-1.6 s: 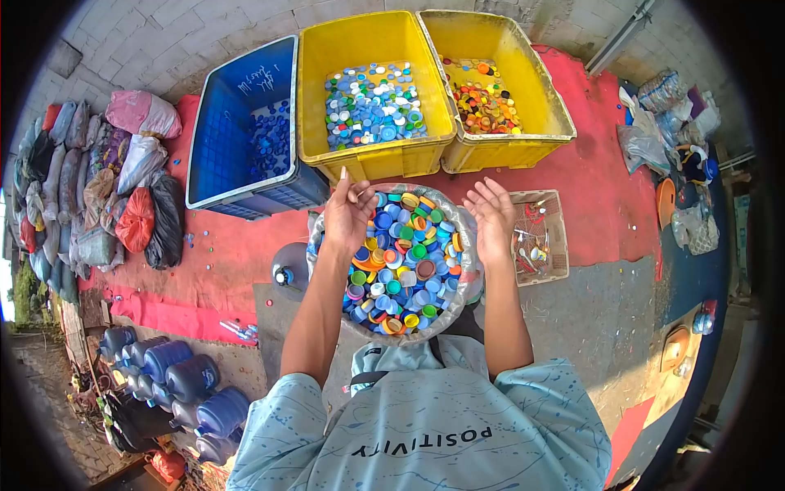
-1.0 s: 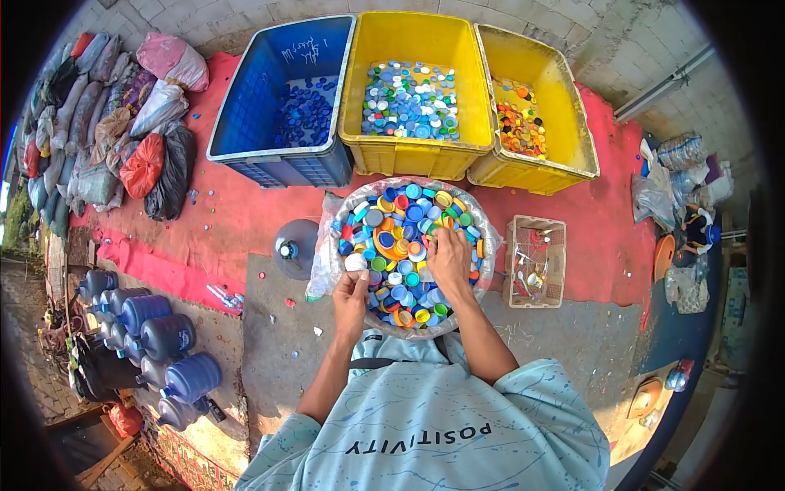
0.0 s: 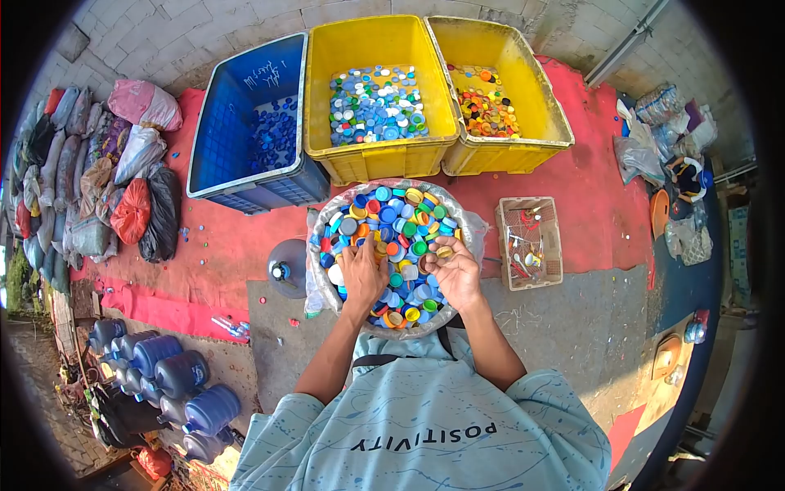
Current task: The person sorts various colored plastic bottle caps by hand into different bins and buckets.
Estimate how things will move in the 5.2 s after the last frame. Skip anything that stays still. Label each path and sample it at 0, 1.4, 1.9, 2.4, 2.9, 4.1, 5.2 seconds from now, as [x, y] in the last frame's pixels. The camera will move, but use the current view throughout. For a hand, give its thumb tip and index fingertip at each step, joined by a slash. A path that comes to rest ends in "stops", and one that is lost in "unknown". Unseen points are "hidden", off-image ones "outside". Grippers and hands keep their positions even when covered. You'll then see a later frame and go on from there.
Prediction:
gold bottle caps: hidden [365, 270] [352, 279] [388, 248] [393, 267] [389, 266] [397, 269]
yellow-gold bottle caps: [413, 196] [413, 196] [414, 195] [402, 241] [403, 258] [413, 255] [431, 253]
left hand: [384, 260]/[371, 232] [356, 264]/[361, 250] [359, 274]/[360, 275] [387, 245]/[396, 237] [394, 249]/[405, 247] [398, 267]/[395, 241] [413, 268]/[402, 264]
right hand: [447, 258]/[440, 240] [427, 220]/[433, 221] [415, 199]/[419, 184] [395, 253]/[401, 227] [394, 274]/[399, 244] [409, 269]/[417, 232] [448, 246]/[431, 233]

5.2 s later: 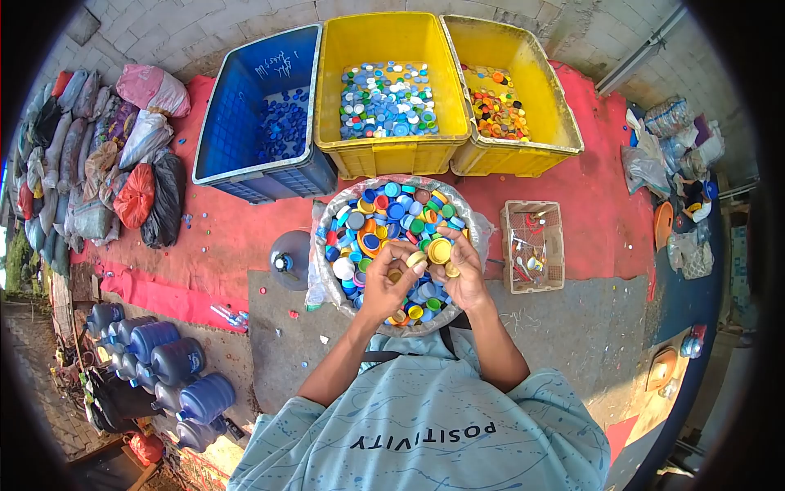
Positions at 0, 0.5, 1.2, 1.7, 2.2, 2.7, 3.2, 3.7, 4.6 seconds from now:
gold bottle caps: [405, 266] [414, 246] hidden hidden hidden hidden hidden hidden hidden
yellow-gold bottle caps: [439, 252] [463, 248] hidden hidden hidden hidden hidden hidden hidden
dark blue bottle caps: hidden hidden hidden hidden [393, 212] [415, 218] [427, 239] [425, 245] [388, 192]
dark blue bottle caps: hidden hidden hidden hidden hidden hidden hidden [359, 241] [352, 306]
left hand: [421, 266]/[410, 261] [414, 229]/[420, 221] [398, 145]/[391, 142] [325, 246]/[330, 273] [354, 271]/[355, 282] [374, 256]/[356, 236] [379, 250]/[364, 225] [348, 238]/[358, 230] [349, 281]/[356, 281]
right hand: [457, 246]/[440, 231] [482, 255]/[465, 233] [533, 212]/[541, 196] [441, 231]/[447, 217] [389, 222]/[395, 194] [410, 228]/[420, 199] [420, 249]/[434, 223] [416, 251]/[430, 229] [382, 215]/[388, 204]

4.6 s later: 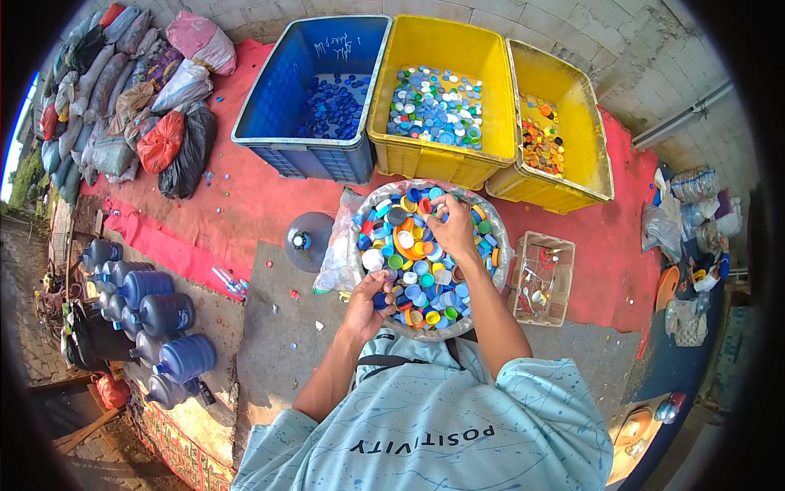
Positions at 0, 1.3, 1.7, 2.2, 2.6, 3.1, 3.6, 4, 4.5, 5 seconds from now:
dark blue bottle caps: [437, 196] [435, 236] [432, 251] [427, 256] [428, 271] [426, 278] [439, 273] [387, 171] hidden hidden
dark blue bottle caps: [379, 298] hidden hidden [365, 241] [378, 262] [393, 275] [388, 272] [339, 174] hidden hidden
left hand: [382, 273]/[388, 275] [363, 250]/[352, 232] [365, 245]/[357, 231] [371, 249]/[365, 234] [379, 249]/[387, 238] [398, 252]/[409, 245] [381, 251]/[398, 253] [316, 152]/[343, 157] [332, 203]/[332, 195] [392, 276]/[383, 259]
right hand: [426, 216]/[433, 207] [435, 240]/[440, 229] [428, 256]/[432, 244] [425, 259]/[427, 248] [429, 258]/[419, 250] [417, 268]/[412, 258] [442, 258]/[435, 250] [399, 171]/[390, 162] [459, 202]/[468, 177] [479, 268]/[481, 256]

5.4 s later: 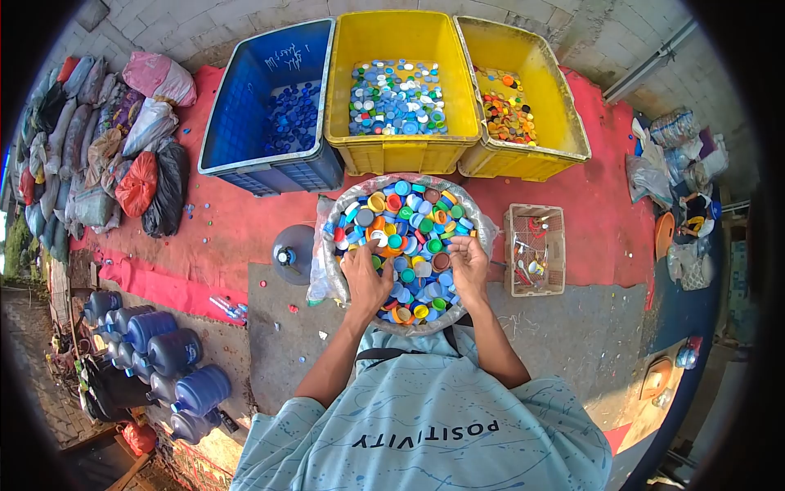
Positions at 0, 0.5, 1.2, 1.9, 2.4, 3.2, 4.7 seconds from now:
small gold bottle cap: hidden hidden hidden [403, 249] [378, 263] [395, 268] hidden
left hand: [390, 262]/[377, 241] [406, 236]/[393, 213] [403, 237]/[397, 216] [399, 252]/[400, 239] [396, 253]/[408, 254] [384, 262]/[403, 258] [366, 256]/[368, 258]
right hand: [453, 253]/[452, 242] [455, 260]/[453, 246] [454, 264]/[452, 251] [415, 271]/[417, 232] [396, 278]/[398, 250] [402, 282]/[395, 256] [451, 301]/[445, 282]

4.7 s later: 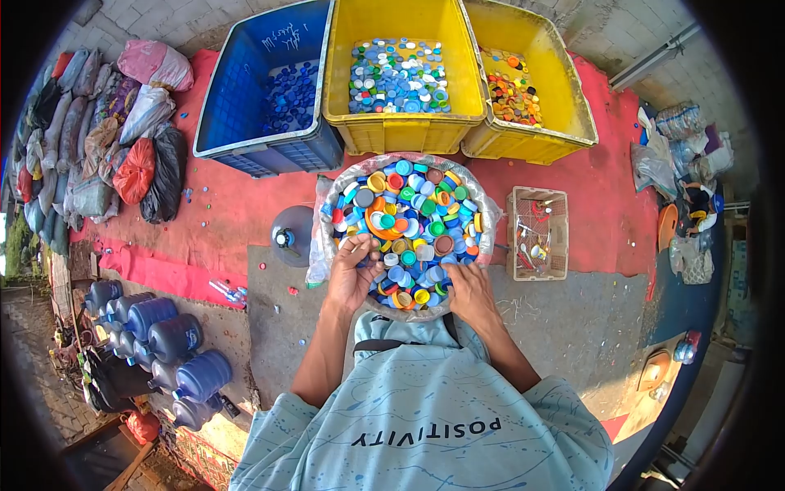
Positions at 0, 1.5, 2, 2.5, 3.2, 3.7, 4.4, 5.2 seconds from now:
blue bottle caps: hidden [395, 273] [372, 269] [365, 276] [393, 262] [494, 201] [357, 138] hidden
blue bottle caps: hidden [462, 259] hidden hidden [451, 222] [513, 228] [414, 137] hidden
left hand: [365, 239]/[368, 240] [420, 278]/[412, 260] [362, 260]/[372, 254] [360, 261]/[365, 261] [383, 253]/[401, 237] [484, 186]/[500, 188] [339, 114]/[363, 114] [378, 228]/[368, 207]
right hand: [453, 286]/[448, 266] [474, 249]/[466, 235] [425, 221]/[410, 205] [424, 220]/[410, 210] [448, 233]/[452, 213] [522, 238]/[517, 213] [424, 142]/[422, 137] [463, 229]/[467, 212]

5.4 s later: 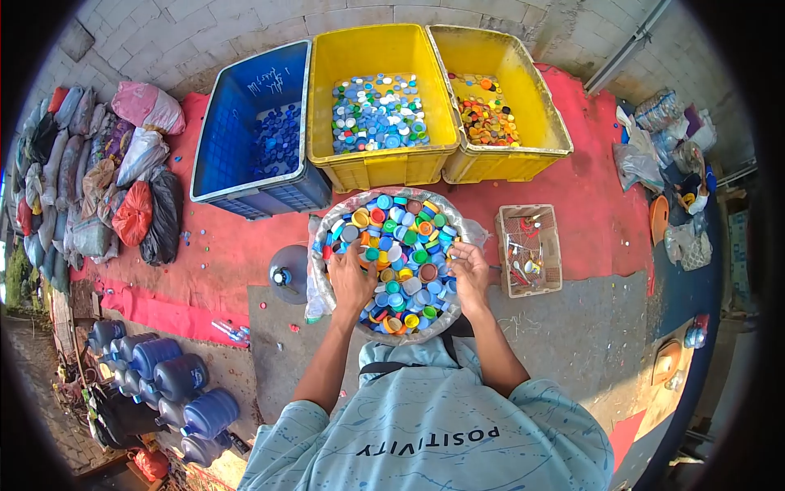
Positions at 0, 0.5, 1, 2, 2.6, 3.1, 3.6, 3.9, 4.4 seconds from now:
teal-green bottle caps: [372, 254] [372, 253] [350, 291] hidden hidden [395, 288] [369, 291] [360, 298] [339, 304]
green bottle caps: [420, 257] [420, 257] [420, 257] [415, 256] [431, 256] [446, 275] [450, 264] [411, 239] [410, 238]
left hand: [373, 265]/[360, 242] [377, 262]/[362, 240] [345, 271]/[351, 277] [384, 292]/[379, 286] [393, 292]/[387, 277] [406, 294]/[392, 278] [364, 275]/[375, 276] [354, 282]/[360, 285] [333, 286]/[339, 290]
right hand: [452, 262]/[455, 245] [455, 275]/[457, 260] [421, 267]/[428, 246] [417, 267]/[422, 250] [418, 269]/[429, 253] [425, 273]/[431, 262] [430, 259]/[437, 248] [415, 250]/[418, 233] [410, 248]/[416, 229]

